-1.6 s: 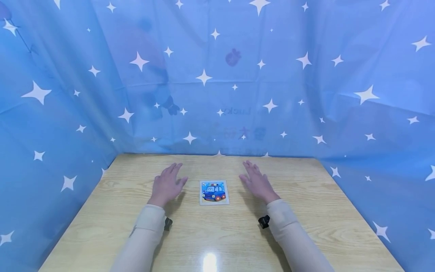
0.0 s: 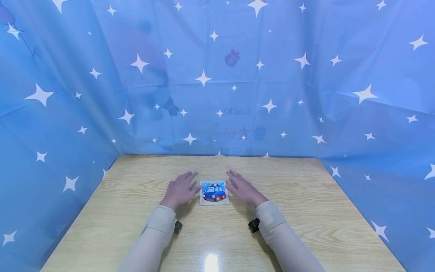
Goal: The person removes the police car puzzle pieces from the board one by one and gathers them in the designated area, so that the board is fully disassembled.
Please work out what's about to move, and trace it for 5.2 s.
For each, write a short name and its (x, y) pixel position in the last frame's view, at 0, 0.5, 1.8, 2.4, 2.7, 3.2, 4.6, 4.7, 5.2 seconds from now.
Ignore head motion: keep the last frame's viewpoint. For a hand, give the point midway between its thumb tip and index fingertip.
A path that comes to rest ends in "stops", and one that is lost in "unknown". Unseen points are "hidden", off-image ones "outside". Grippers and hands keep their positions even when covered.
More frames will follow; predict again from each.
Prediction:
left hand: (204, 179) (209, 183) stops

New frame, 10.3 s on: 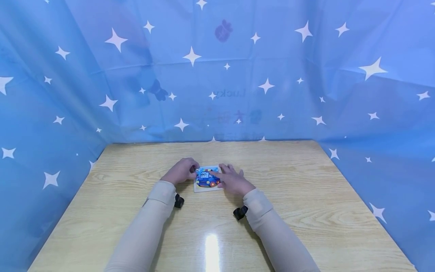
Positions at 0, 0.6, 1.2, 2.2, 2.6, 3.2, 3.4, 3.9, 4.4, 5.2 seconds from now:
light blue corner puzzle piece: (200, 172) (200, 172) (200, 172) (200, 172) (199, 171) (200, 172) (200, 171) (197, 171) (193, 171) (188, 172)
left hand: (203, 172) (203, 172) (203, 172) (203, 172) (203, 173) (203, 173) (204, 173) (201, 172) (197, 172) (192, 172)

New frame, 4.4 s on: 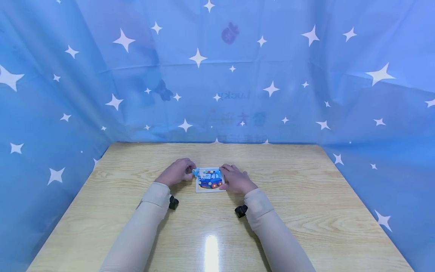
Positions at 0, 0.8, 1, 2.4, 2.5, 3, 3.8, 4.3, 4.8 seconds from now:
light blue corner puzzle piece: (196, 172) (191, 173) (188, 172) (181, 174) (181, 174) (181, 174) (181, 174) (181, 174) hidden
left hand: (200, 173) (194, 173) (192, 172) (185, 174) (185, 174) (185, 174) (186, 175) (187, 171) (202, 172)

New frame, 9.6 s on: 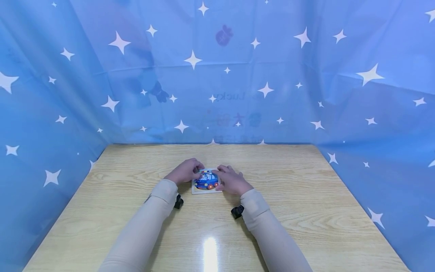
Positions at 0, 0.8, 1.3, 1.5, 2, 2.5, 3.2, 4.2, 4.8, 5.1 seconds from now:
puzzle piece with police siren: (204, 172) (199, 173) (194, 172) (192, 172) (187, 172) (182, 171) (174, 170) (166, 174) (163, 174) (161, 174)
left hand: (208, 173) (204, 173) (200, 173) (198, 173) (192, 173) (187, 173) (179, 172) (170, 175) (166, 174) (165, 174)

